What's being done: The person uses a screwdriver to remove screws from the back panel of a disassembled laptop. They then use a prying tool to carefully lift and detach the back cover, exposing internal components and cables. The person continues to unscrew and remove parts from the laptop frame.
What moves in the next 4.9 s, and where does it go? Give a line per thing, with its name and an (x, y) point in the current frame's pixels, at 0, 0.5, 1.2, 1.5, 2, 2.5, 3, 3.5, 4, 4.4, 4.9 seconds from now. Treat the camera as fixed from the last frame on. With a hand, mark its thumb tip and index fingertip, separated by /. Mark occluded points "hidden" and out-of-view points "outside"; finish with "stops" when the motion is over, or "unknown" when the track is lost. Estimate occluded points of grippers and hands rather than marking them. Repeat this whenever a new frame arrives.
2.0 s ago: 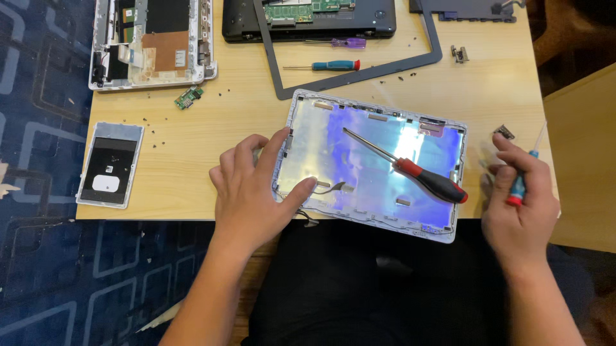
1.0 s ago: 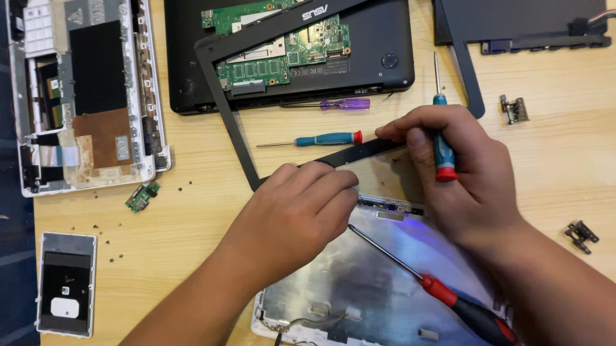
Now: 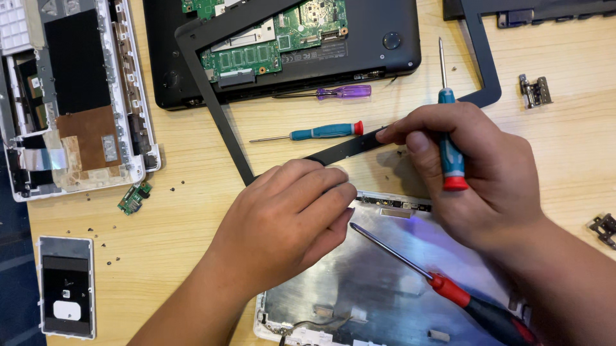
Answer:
teal precision screwdriver with red cap: (449, 130) (431, 193) (408, 194) (402, 201) (410, 191) (426, 182) (446, 153) (446, 144) (445, 142) (442, 145) (449, 139)
left hand: (346, 205)/(348, 193) (354, 213)/(350, 190) (356, 220)/(348, 192) (355, 218)/(346, 192) (352, 217)/(343, 194) (337, 211)/(343, 190) (343, 199)/(340, 197) (348, 199)/(341, 198) (344, 200)/(343, 195) (341, 198)/(340, 196) (352, 204)/(353, 201)
right hand: (417, 135)/(395, 131) (418, 212)/(402, 189) (386, 225)/(386, 188) (376, 233)/(378, 191) (385, 222)/(384, 187) (402, 206)/(394, 177) (434, 168)/(413, 158) (434, 158)/(411, 151) (432, 153)/(407, 151) (424, 156)/(405, 153) (438, 148)/(411, 144)

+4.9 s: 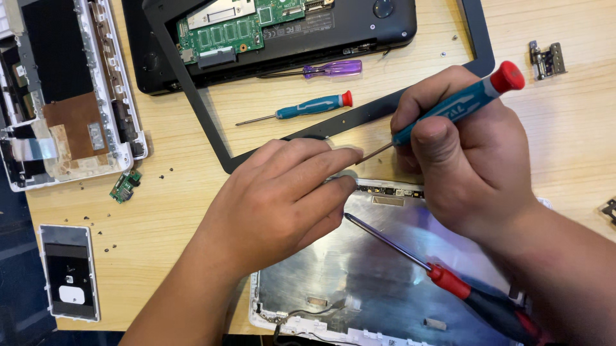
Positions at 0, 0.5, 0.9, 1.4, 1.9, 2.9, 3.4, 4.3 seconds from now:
teal precision screwdriver with red cap: (443, 115) (445, 115) (430, 132) (406, 150) (381, 176) (406, 162) (393, 204) (477, 203)
left hand: (342, 189)/(343, 185) (342, 192)/(342, 186) (339, 196)/(336, 189) (332, 198)/(326, 184) (349, 216)/(331, 187) (313, 200)/(313, 181) (312, 202)/(314, 180) (317, 203)/(315, 180)
right hand: (428, 125)/(405, 123) (429, 121)/(405, 123) (412, 142)/(396, 143) (387, 163)/(380, 161) (359, 200)/(363, 177) (388, 186)/(380, 162) (339, 226)/(367, 202) (413, 181)/(425, 182)

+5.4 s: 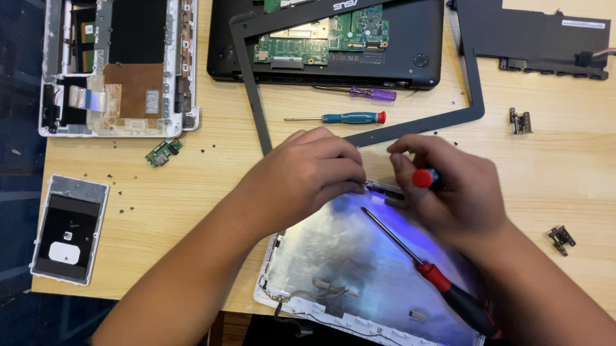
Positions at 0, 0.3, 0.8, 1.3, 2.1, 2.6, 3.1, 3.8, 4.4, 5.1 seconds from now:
teal precision screwdriver with red cap: (426, 179) (442, 169) (424, 169) (409, 172) (403, 170) (402, 171) (399, 173) stops
left hand: (362, 186)/(363, 184) (351, 177)/(361, 183) (368, 188)/(367, 185) (370, 184)/(366, 184) (372, 178)/(364, 183) (372, 175)/(366, 181) (373, 169)/(365, 179) (371, 176)/(370, 180) (368, 173)/(363, 180) (374, 177)/(364, 179)
right hand: (401, 162)/(396, 154) (412, 151)/(411, 141) (404, 155)/(401, 139) (400, 163)/(391, 146) (409, 177)/(387, 150) (408, 178)/(386, 151) (403, 178)/(384, 152) (405, 177)/(384, 152) (403, 176)/(385, 158) (401, 177)/(383, 157)

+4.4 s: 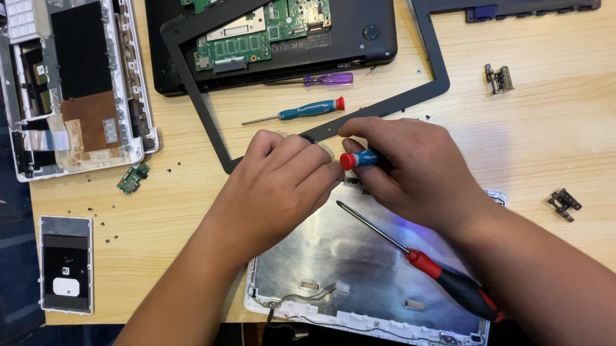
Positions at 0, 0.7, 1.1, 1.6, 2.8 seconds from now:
teal precision screwdriver with red cap: (364, 159) (363, 160) (360, 161) (441, 144) (398, 150)
left hand: (329, 166)/(324, 175) (338, 169)/(326, 173) (336, 166)/(325, 176) (334, 182)/(328, 175) (331, 166)/(331, 176)
right hand: (371, 162)/(347, 146) (369, 164)/(345, 145) (364, 165)/(343, 144) (437, 144)/(408, 129) (383, 163)/(377, 155)

